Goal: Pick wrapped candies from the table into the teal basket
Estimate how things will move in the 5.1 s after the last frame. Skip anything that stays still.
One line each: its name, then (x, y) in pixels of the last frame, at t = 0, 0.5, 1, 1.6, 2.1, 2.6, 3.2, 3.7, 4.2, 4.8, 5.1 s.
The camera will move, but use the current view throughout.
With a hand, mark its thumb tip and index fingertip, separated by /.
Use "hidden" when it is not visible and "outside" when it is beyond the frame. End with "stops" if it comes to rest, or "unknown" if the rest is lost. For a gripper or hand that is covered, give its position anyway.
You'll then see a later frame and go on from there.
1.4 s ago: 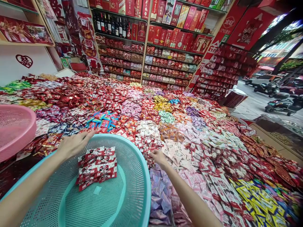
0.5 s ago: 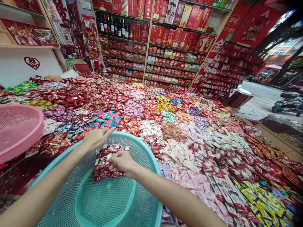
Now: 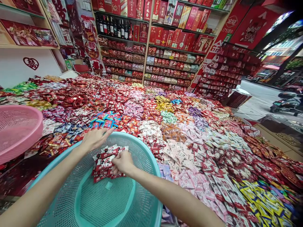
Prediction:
red and white candy packet: (112, 162) (113, 183) (110, 186) (119, 172) (121, 172) (121, 172) (121, 172) (121, 172) (121, 172) hidden hidden
right hand: (113, 163)/(113, 167) (118, 169)/(119, 167) (111, 184)/(112, 183) (119, 174)/(121, 160) (118, 164)/(120, 152) (112, 156)/(114, 148) (110, 154)/(111, 148) (110, 151)/(108, 146) (104, 155)/(103, 152) (91, 157)/(91, 151) (95, 152)/(93, 148)

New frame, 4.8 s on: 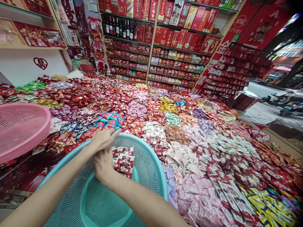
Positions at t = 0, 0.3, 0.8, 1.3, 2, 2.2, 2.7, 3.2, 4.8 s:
teal plastic basket: (107, 188) (107, 188) (106, 188) (106, 188) (106, 188) (106, 188) (106, 188) (106, 186) (100, 186)
right hand: (96, 156)/(95, 150) (99, 151)/(97, 147) (102, 155)/(103, 148) (113, 155)/(111, 150) (109, 153)/(105, 150) (109, 154)/(104, 150) (115, 150)/(113, 147) (111, 151)/(111, 150) (152, 142)/(155, 144)

